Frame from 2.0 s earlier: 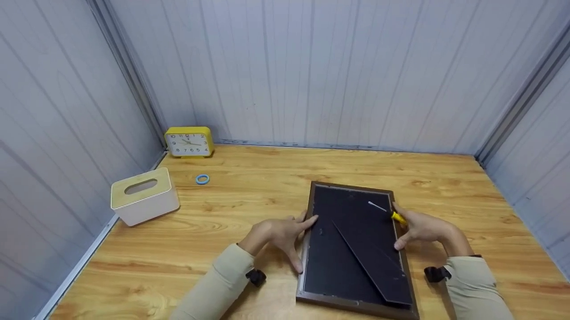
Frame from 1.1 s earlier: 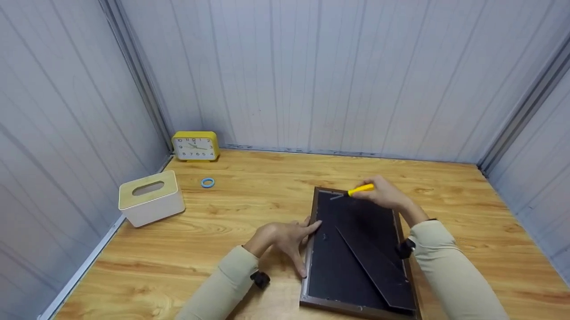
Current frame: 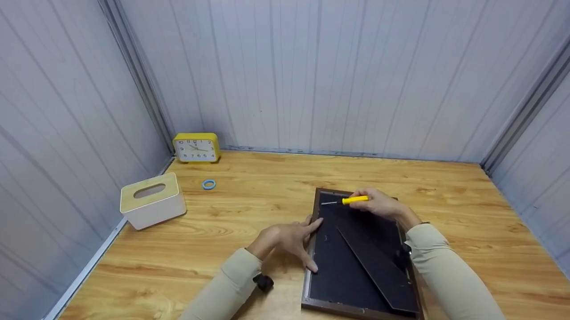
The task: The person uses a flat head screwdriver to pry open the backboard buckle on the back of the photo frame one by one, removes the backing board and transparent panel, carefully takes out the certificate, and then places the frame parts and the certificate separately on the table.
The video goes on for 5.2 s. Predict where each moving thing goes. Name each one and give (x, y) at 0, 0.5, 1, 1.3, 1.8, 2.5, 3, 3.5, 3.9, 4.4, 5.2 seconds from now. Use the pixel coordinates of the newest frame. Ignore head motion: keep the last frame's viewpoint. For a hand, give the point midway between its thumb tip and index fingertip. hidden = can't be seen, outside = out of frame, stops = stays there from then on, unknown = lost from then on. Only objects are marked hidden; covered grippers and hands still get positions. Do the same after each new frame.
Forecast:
yellow-handled screwdriver: (346, 201) (344, 201) (340, 193) (334, 189) (320, 181) (327, 187) (346, 183) (425, 200) (446, 231) (446, 235) (447, 236)
right hand: (347, 203) (344, 203) (338, 193) (330, 189) (318, 185) (326, 190) (345, 185) (425, 200) (446, 229) (445, 236) (435, 217)

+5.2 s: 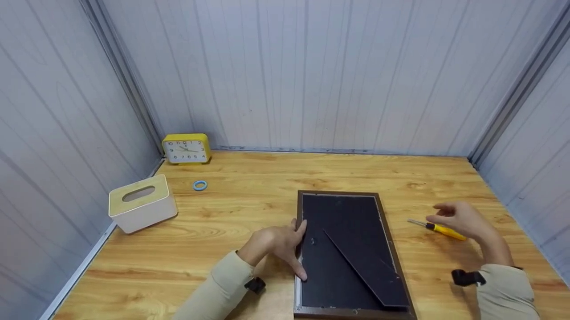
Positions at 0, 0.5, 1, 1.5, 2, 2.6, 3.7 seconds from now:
brown photo frame: (346, 249) (339, 248) (331, 247) stops
black backing board with stand: (346, 247) (339, 246) (331, 245) (330, 244) (331, 244) (332, 241) (332, 232)
left hand: (305, 245) (298, 244) (290, 240) (290, 240) (286, 238) (291, 218) (291, 215)
right hand: (425, 211) (366, 239) (350, 257) (346, 254) (347, 258) (350, 259) (359, 235)

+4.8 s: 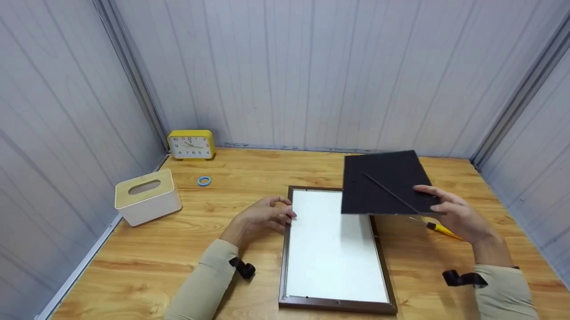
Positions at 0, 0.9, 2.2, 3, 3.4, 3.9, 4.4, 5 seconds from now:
yellow-handled screwdriver: (437, 228) (437, 228) (439, 232) (459, 265) stops
black backing board with stand: hidden (416, 183) (413, 189) (418, 195) stops

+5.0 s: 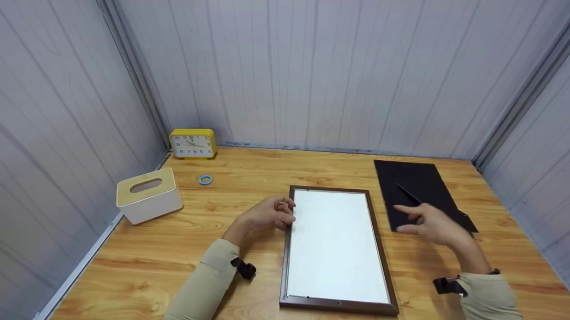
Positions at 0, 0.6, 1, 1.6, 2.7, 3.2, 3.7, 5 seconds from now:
red-bordered paper certificate: (335, 244) (330, 250) (328, 252) (329, 253) (329, 247) (329, 249) (337, 231) (342, 166)
right hand: (393, 215) (364, 241) (363, 255) (363, 255) (359, 237) (361, 230) (377, 214) (355, 180)

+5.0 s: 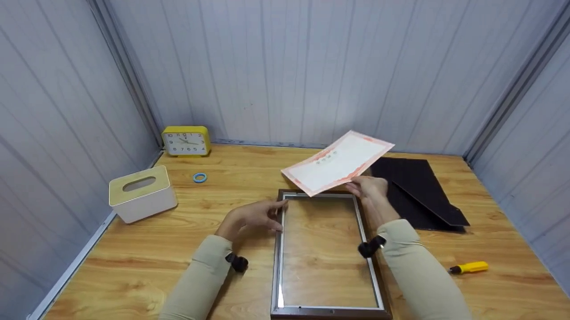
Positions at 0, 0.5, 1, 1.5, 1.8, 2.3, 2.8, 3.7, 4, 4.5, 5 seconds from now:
red-bordered paper certificate: (337, 163) (327, 169) stops
left hand: (284, 213) (284, 212) (284, 212) (284, 213) (283, 213) (284, 214) (284, 214) (285, 224) (285, 226) (284, 227) (281, 216)
right hand: (350, 176) (332, 177) (318, 181) (320, 184) (321, 189) (318, 193) (321, 191) (360, 240) (358, 240) (360, 225) (356, 230)

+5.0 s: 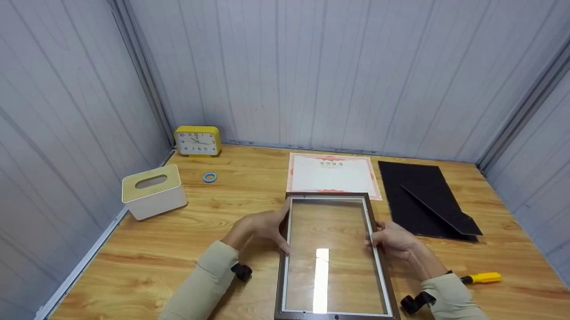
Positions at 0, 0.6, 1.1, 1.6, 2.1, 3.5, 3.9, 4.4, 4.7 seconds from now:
transparent panel: (333, 252) (332, 251) (332, 251) (330, 251) (327, 246) (249, 158) (251, 179) (252, 185) (252, 188)
left hand: (289, 218) (288, 219) (287, 228) (287, 228) (284, 215) (219, 152) (223, 169) (229, 171) (239, 175)

